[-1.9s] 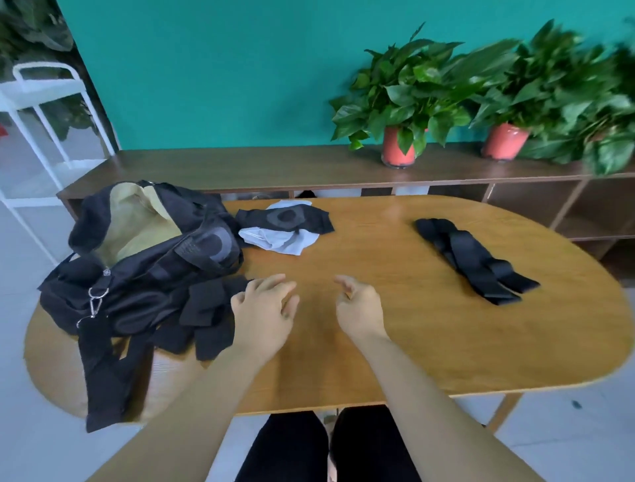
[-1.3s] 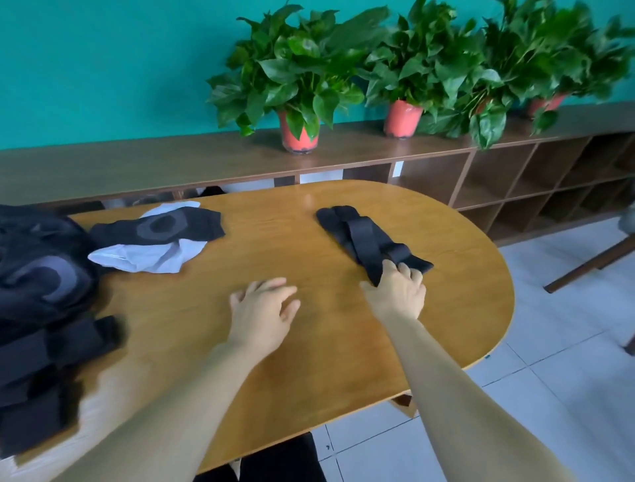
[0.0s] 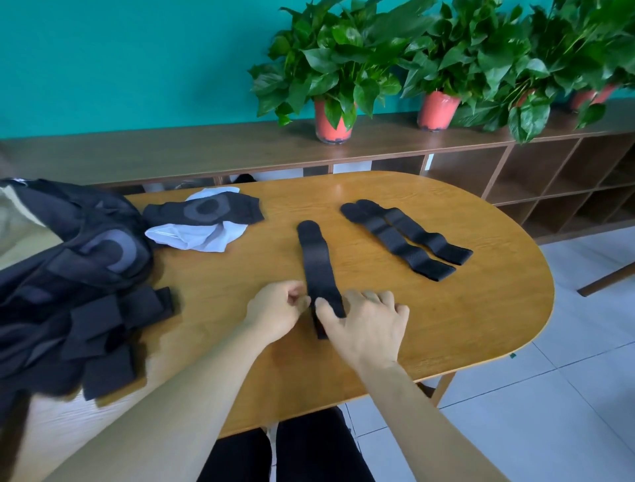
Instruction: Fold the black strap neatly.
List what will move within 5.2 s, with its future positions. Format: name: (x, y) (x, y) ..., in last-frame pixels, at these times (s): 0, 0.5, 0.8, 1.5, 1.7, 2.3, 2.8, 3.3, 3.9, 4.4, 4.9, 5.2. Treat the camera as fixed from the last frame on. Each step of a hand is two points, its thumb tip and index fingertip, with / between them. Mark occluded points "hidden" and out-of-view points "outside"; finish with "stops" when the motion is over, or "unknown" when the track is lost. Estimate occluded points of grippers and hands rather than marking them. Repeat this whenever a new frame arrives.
black elastic strap: (319, 275) (317, 278) (313, 274) (289, 279) (279, 294) (259, 315) (260, 318) (259, 309) (259, 303) (256, 300) (259, 307) (260, 304)
left hand: (308, 294)/(303, 279) (324, 331)/(327, 323) (323, 333)/(323, 323) (293, 345)/(292, 332) (281, 365)/(281, 351) (269, 374)/(283, 344) (265, 369)/(277, 329) (259, 337)/(259, 304) (257, 347)/(268, 331) (271, 340)/(270, 339) (265, 338)/(258, 348) (265, 330)/(260, 331)
right hand: (323, 298)/(343, 308) (334, 323)/(323, 309) (325, 296)/(313, 281) (288, 269)/(284, 253) (280, 282)/(278, 260) (313, 315)/(288, 285) (295, 352)/(292, 344) (292, 329)/(297, 335) (288, 326)/(298, 336) (303, 353)/(288, 322) (287, 332)/(292, 329) (288, 328)/(293, 320)

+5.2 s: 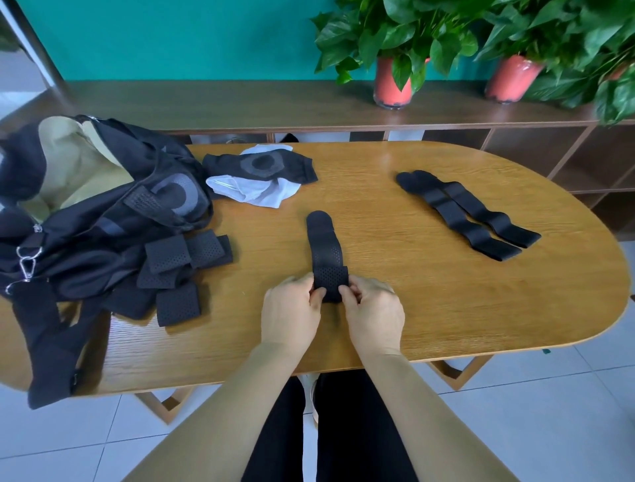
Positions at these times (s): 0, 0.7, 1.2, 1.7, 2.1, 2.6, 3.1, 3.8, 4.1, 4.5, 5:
black elastic strap: (327, 258) (326, 256) (330, 278) (329, 266) (330, 266) (333, 264) (325, 278) (323, 283) stops
left hand: (322, 286)/(316, 287) (323, 282)/(321, 262) (321, 320)/(329, 300) (315, 280)/(306, 305) (316, 277)/(303, 302) (319, 267)/(307, 280) (306, 302)/(328, 280) (300, 285)/(304, 301) (315, 291)/(312, 293) (311, 275)/(306, 279) (313, 272)/(303, 271)
right hand: (343, 288)/(348, 281) (342, 286)/(347, 270) (342, 325)/(336, 301) (334, 282)/(347, 298) (334, 280)/(347, 295) (335, 276)/(352, 269) (349, 309)/(337, 282) (338, 283)/(335, 292) (343, 273)/(342, 281) (344, 267)/(347, 277) (342, 269)/(349, 275)

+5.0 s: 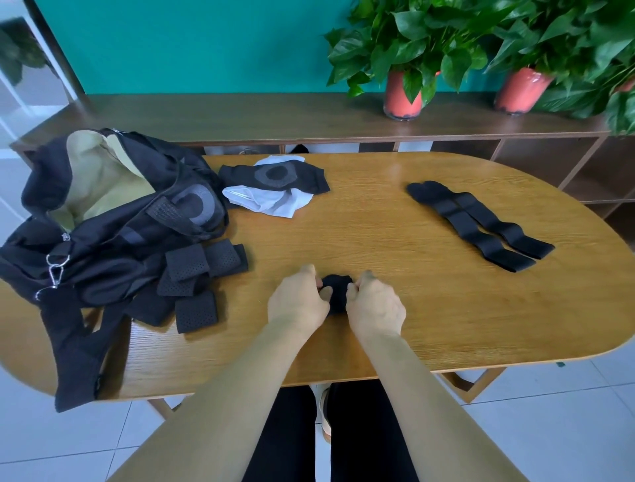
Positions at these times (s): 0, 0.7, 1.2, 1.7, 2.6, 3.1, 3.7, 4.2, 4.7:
black elastic strap: (337, 293) (338, 297) (259, 296) (253, 295) (244, 294) stops
black elastic strap: (466, 227) (466, 227) (466, 227) (466, 227) (467, 223) (429, 238) (372, 261) (377, 265) (368, 267)
left hand: (327, 282)/(317, 281) (328, 301)/(334, 291) (257, 323)/(251, 312) (257, 311)/(260, 293) (382, 280)/(389, 273) (360, 293)/(365, 287) (332, 296)/(336, 294) (389, 307)/(390, 294) (370, 321)/(367, 304)
right hand: (356, 279)/(363, 285) (347, 306)/(345, 303) (269, 299)/(268, 284) (300, 288)/(296, 268) (479, 258)/(471, 244) (437, 278)/(422, 269) (383, 285)/(366, 275) (412, 300)/(402, 280) (374, 305)/(362, 291)

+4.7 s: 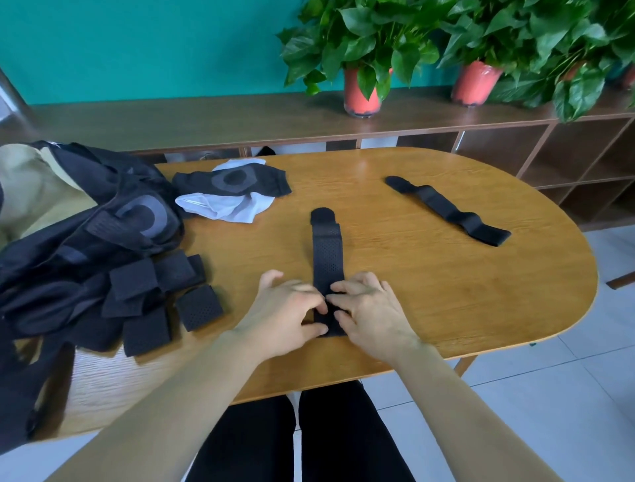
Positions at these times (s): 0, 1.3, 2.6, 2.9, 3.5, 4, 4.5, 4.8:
black elastic strap: (328, 268) (325, 260) (323, 263) (323, 263) (322, 283) (319, 276) stops
left hand: (331, 323)/(328, 306) (314, 293)/(327, 282) (318, 288)/(310, 268) (315, 287)/(309, 270) (320, 337)/(328, 299) (306, 305)/(299, 317) (308, 298)/(304, 274) (307, 301)/(315, 279)
right hand: (335, 306)/(324, 293) (356, 232)/(339, 213) (339, 290)/(342, 289) (339, 290)/(342, 287) (355, 342)/(336, 302) (341, 302)/(339, 301) (342, 298)/(338, 300) (337, 306)/(334, 290)

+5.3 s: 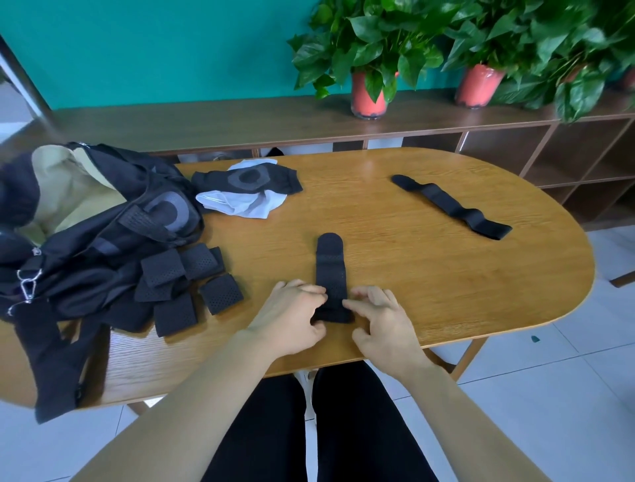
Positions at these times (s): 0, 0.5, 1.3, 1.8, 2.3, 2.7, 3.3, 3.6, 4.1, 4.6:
black elastic strap: (331, 278) (333, 280) (326, 276) (327, 289) (323, 286) (320, 286) (324, 289) (316, 291) (211, 269) (207, 271)
left hand: (324, 315)/(330, 288) (319, 300)/(313, 314) (320, 296)/(323, 271) (323, 316)/(329, 289) (311, 289)/(299, 311) (309, 283)/(302, 300) (313, 283)/(315, 267) (306, 288)/(308, 268) (188, 283)/(198, 260) (184, 290)/(199, 266)
right hand: (359, 324)/(343, 297) (346, 302)/(350, 290) (343, 310)/(339, 303) (349, 330)/(342, 304) (337, 286)/(338, 291) (335, 282)/(339, 278) (334, 287)/(332, 277) (325, 290)/(321, 275) (230, 271)/(219, 252) (246, 273)/(230, 258)

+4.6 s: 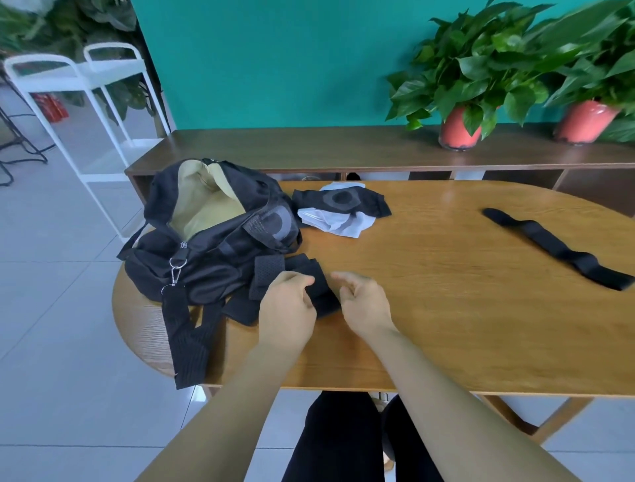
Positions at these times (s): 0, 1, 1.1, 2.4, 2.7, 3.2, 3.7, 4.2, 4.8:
black elastic strap: (554, 245) (554, 245) (554, 245) (456, 280) (449, 278) (443, 289) (433, 282) (433, 286) (430, 289)
left hand: (295, 295)/(308, 275) (501, 278)/(503, 267) (506, 278)/(507, 264) (413, 298)/(416, 283) (432, 300)/(433, 289) (443, 338)/(441, 309) (439, 339)/(437, 311) (445, 346)/(434, 310) (439, 329)/(432, 309)
right hand: (347, 287)/(332, 272) (561, 276)/(548, 258) (574, 267)/(566, 248) (459, 299)/(459, 298) (507, 284)/(491, 272) (457, 319)/(437, 304) (444, 280)/(423, 260) (451, 255)/(432, 235) (456, 336)/(450, 311)

